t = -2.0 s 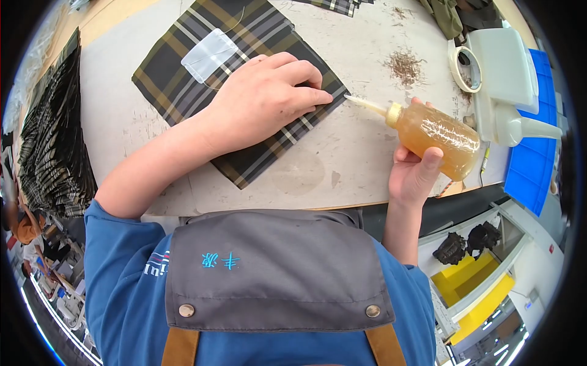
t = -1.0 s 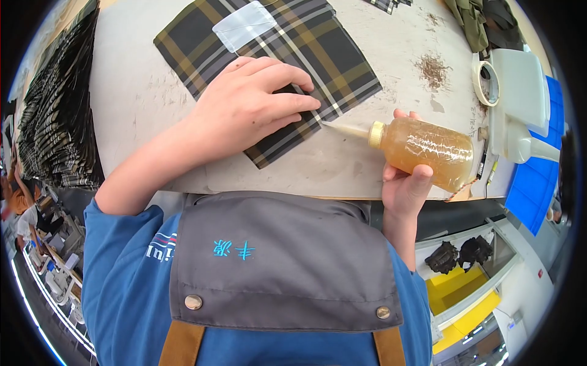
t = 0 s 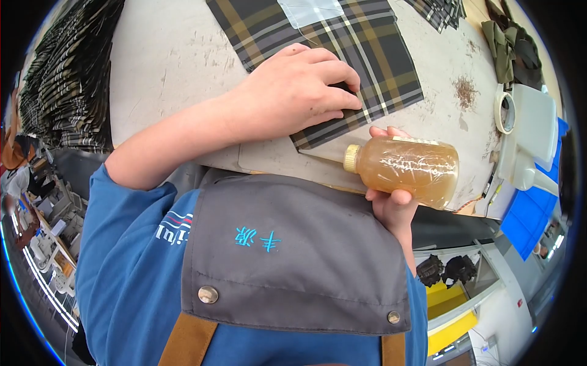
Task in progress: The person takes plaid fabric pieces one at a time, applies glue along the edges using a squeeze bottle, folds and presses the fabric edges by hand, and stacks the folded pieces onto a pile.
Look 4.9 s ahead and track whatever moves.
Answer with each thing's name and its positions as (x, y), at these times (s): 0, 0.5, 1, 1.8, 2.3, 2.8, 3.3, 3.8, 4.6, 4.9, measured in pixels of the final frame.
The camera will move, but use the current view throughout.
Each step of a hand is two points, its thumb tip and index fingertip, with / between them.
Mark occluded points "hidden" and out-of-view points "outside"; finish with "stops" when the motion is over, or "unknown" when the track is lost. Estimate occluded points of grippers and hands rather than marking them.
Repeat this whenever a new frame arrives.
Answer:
plaid fabric piece with white label: (321, 55) (333, 51) (330, 53) (335, 47) (342, 57) (355, 64) (362, 120) (347, 79) (338, 72) (339, 73)
amber glue squeeze bottle: (405, 169) (477, 163) (466, 161) (482, 162) (494, 165) stops
left hand: (333, 113)/(354, 104) (372, 97)/(392, 94) (380, 93)/(401, 90) (362, 97)/(378, 94) (364, 78)/(375, 78) (287, 110)/(330, 39) (296, 148)/(305, 121) (274, 93)/(271, 43) (269, 71)/(282, 50) (271, 70)/(283, 50)
right hand: (407, 197)/(389, 125) (488, 177)/(477, 133) (478, 175)/(459, 126) (496, 172)/(480, 140) (501, 188)/(487, 136) (423, 108)/(430, 93) (430, 192)/(443, 184) (414, 108)/(419, 107) (406, 93)/(411, 89) (406, 93)/(412, 88)

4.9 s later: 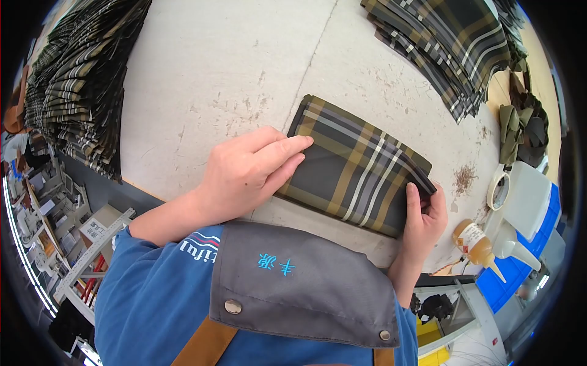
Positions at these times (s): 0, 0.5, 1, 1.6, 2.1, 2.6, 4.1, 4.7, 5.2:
plaid fabric piece with white label: (354, 166) (363, 173) (367, 175) (361, 171) (359, 169) (378, 184) (359, 169) (364, 173) (358, 168)
left hand: (292, 156)/(308, 142) (294, 155)/(312, 141) (292, 151)/(312, 137) (294, 152)/(312, 137) (296, 154)/(312, 139) (359, 189)/(384, 148) (300, 193)/(312, 135) (303, 188)/(311, 132) (294, 212)/(311, 163)
right hand: (409, 185)/(416, 180) (416, 195)/(428, 182) (417, 190)/(423, 178) (417, 190)/(421, 178) (417, 191)/(421, 177) (411, 195)/(420, 179) (418, 191)/(425, 173) (311, 228)/(336, 163) (362, 211)/(387, 173)

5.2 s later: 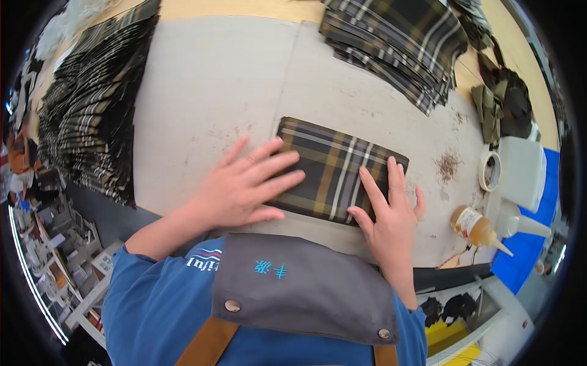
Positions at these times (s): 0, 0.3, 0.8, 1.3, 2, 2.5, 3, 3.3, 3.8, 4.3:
plaid fabric piece with white label: (336, 172) (335, 173) (361, 209) (359, 212) (373, 235) (358, 216) (364, 219) (364, 216) (370, 252) (345, 223)
left hand: (285, 216)/(295, 173) (281, 228)/(297, 196) (303, 218)/(326, 186) (345, 156)/(346, 135) (340, 243)/(354, 228) (355, 230)/(379, 188) (320, 197)/(332, 152) (301, 189)/(302, 138) (344, 170)/(345, 135) (341, 58)/(335, 49)
right hand: (348, 211)/(365, 172) (350, 208)/(367, 172) (396, 214)/(424, 188) (412, 216)/(434, 197) (426, 217)/(442, 202) (395, 216)/(402, 203) (318, 226)/(343, 175) (378, 199)/(416, 166) (403, 199)/(436, 171) (432, 196)/(453, 173)

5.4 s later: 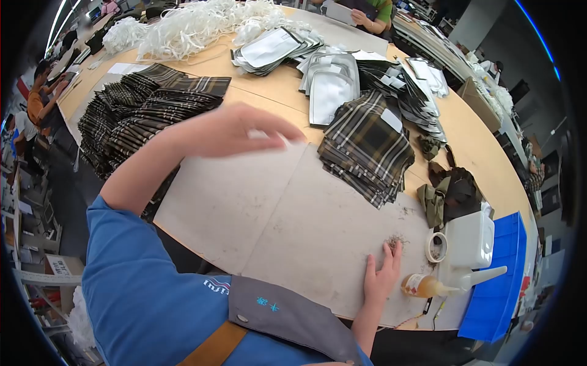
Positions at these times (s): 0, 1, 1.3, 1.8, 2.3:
left hand: (272, 149)/(293, 136) (324, 357)/(351, 350) outside/(371, 363) (365, 207)/(380, 207) (360, 161)/(365, 151)

